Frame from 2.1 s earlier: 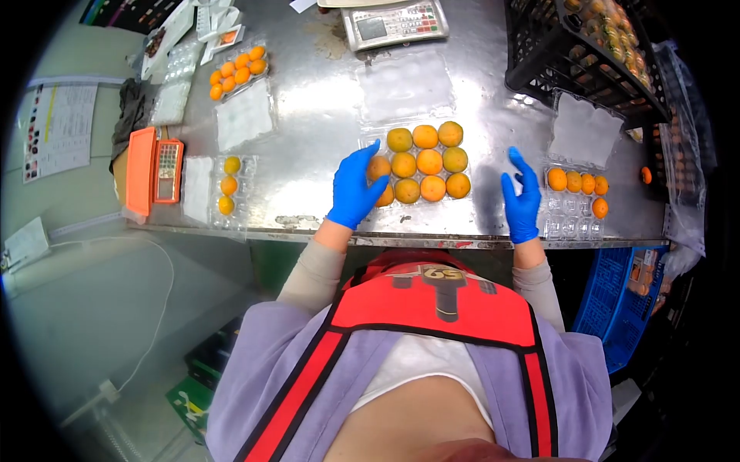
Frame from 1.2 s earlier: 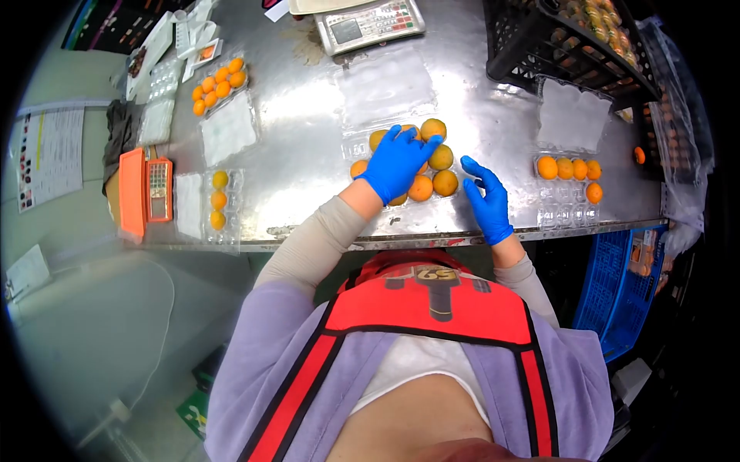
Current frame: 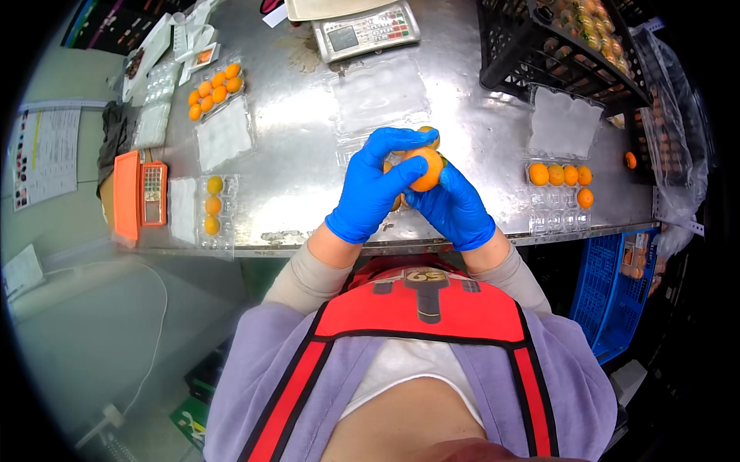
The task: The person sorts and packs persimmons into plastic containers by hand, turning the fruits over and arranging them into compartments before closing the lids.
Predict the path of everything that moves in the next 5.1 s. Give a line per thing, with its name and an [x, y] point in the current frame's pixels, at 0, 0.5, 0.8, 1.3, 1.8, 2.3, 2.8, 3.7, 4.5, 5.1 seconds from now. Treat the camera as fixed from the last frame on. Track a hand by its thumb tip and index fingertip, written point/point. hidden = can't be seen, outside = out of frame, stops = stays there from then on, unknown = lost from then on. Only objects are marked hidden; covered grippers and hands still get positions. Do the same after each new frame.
orange persimmon: [424, 169] [428, 162] [427, 158] [419, 165] [412, 155] [391, 175] [399, 160] [411, 155] [420, 151] [503, 175]
left hand: [419, 163]/[421, 140] [387, 138]/[395, 126] [411, 165]/[411, 125] [402, 156]/[410, 129] [410, 177]/[393, 115] [393, 149]/[387, 115] [401, 181]/[389, 120] [419, 182]/[403, 119] [433, 176]/[410, 123] [493, 194]/[508, 154]
right hand: [447, 167]/[412, 152] [437, 181]/[431, 141] [425, 186]/[443, 137] [419, 184]/[431, 142] [419, 182]/[428, 125] [401, 195]/[405, 161] [429, 185]/[430, 136] [411, 159]/[416, 135] [466, 152]/[459, 140] [507, 197]/[519, 167]

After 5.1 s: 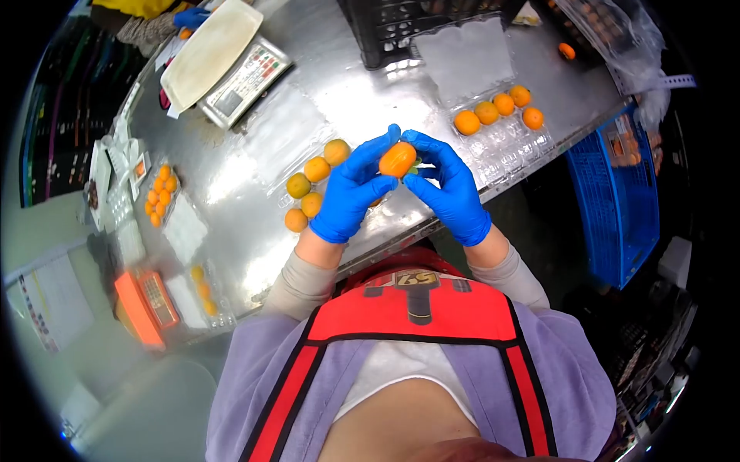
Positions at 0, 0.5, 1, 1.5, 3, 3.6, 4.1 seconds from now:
orange persimmon: [398, 159] [427, 156] [413, 162] [459, 159] [545, 141] stops
left hand: [394, 185]/[392, 135] [417, 166]/[423, 134] [409, 167]/[416, 140] [396, 137]/[405, 132] [433, 173]/[421, 121] [400, 172]/[381, 125] [346, 173]/[316, 138]
right hand: [411, 180]/[412, 141] [455, 154]/[445, 140] [426, 173]/[425, 149] [467, 169]/[466, 145] [534, 149]/[555, 131] [536, 144]/[555, 135] [540, 139]/[552, 131]

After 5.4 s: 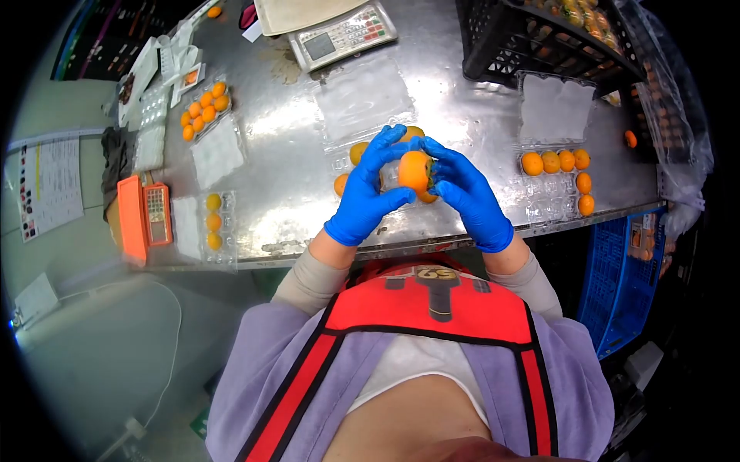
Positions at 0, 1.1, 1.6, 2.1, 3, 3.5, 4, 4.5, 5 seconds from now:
orange persimmon: [416, 171] [422, 164] [425, 166] [527, 156] hidden hidden hidden hidden hidden
pale orange persimmon: [343, 185] [343, 185] [343, 185] [343, 185] [343, 185] [343, 185] [344, 185] [303, 178] [298, 186]
left hand: [413, 195]/[411, 144] [404, 153]/[422, 151] [416, 160]/[426, 151] [425, 154]/[429, 143] [327, 178]/[329, 171] [356, 222]/[338, 200] [352, 196]/[329, 177] [287, 183]/[304, 163] [306, 206]/[284, 175]
right hand: [437, 188]/[431, 146] [412, 181]/[425, 136] [418, 181]/[431, 138] [538, 158]/[523, 145] [446, 196]/[440, 174] [421, 194]/[413, 175] [435, 173]/[436, 158] [416, 180]/[414, 165] [412, 173]/[408, 159]

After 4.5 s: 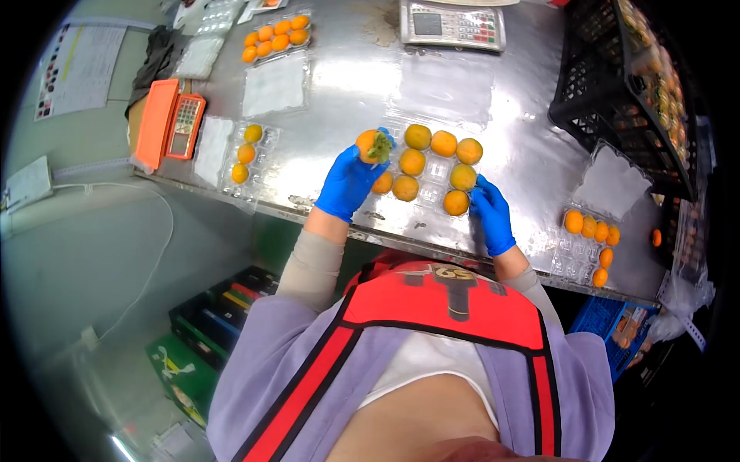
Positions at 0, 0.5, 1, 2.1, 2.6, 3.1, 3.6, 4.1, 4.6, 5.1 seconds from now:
yellow-orange persimmon: [245, 152] [245, 152] [245, 152] [244, 150] [442, 170] [434, 164] stops
greenish persimmon: [252, 134] [252, 134] [252, 134] [252, 134] [252, 134] [254, 132] [361, 119] [384, 129] stops
yellow persimmon: [239, 173] [239, 173] [239, 173] [239, 173] [239, 173] [239, 173] [239, 173] [237, 174] [234, 175] [331, 160]
left hand: [358, 146]/[379, 133] [377, 180]/[363, 138] [389, 169]/[375, 140] [247, 150]/[236, 135] [448, 179]/[457, 155] [271, 129]/[248, 114] [370, 132]/[363, 102] [255, 163]/[231, 149] [245, 173]/[222, 164] [337, 176]/[326, 135]
right hand: [474, 193]/[475, 178] [474, 185]/[472, 169] [478, 171]/[480, 149] [484, 158]/[489, 138] [486, 169]/[491, 147] [456, 163]/[458, 138] [488, 139]/[491, 121] [495, 152]/[499, 136] [490, 150]/[492, 133] [482, 158]/[483, 139]

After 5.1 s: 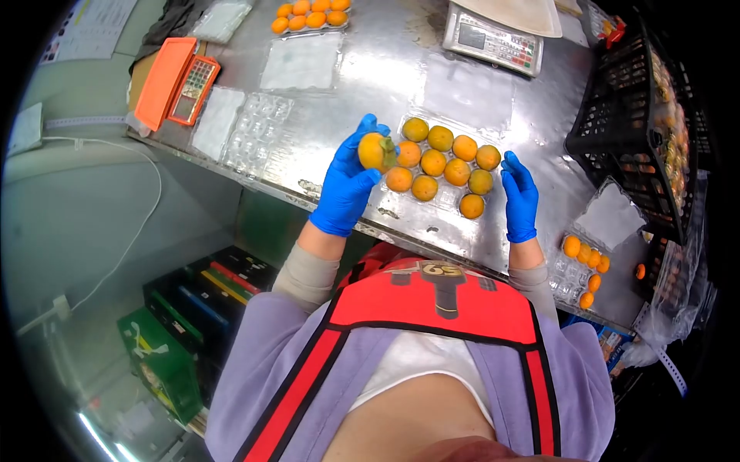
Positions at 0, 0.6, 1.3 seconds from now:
yellow persimmon: [376, 151] [451, 198] [449, 197]
left hand: [380, 169]/[369, 124] [443, 205]/[469, 187] [414, 170]/[407, 144]
right hand: [506, 175]/[508, 157] [511, 170]/[516, 152] [512, 164]/[517, 146]

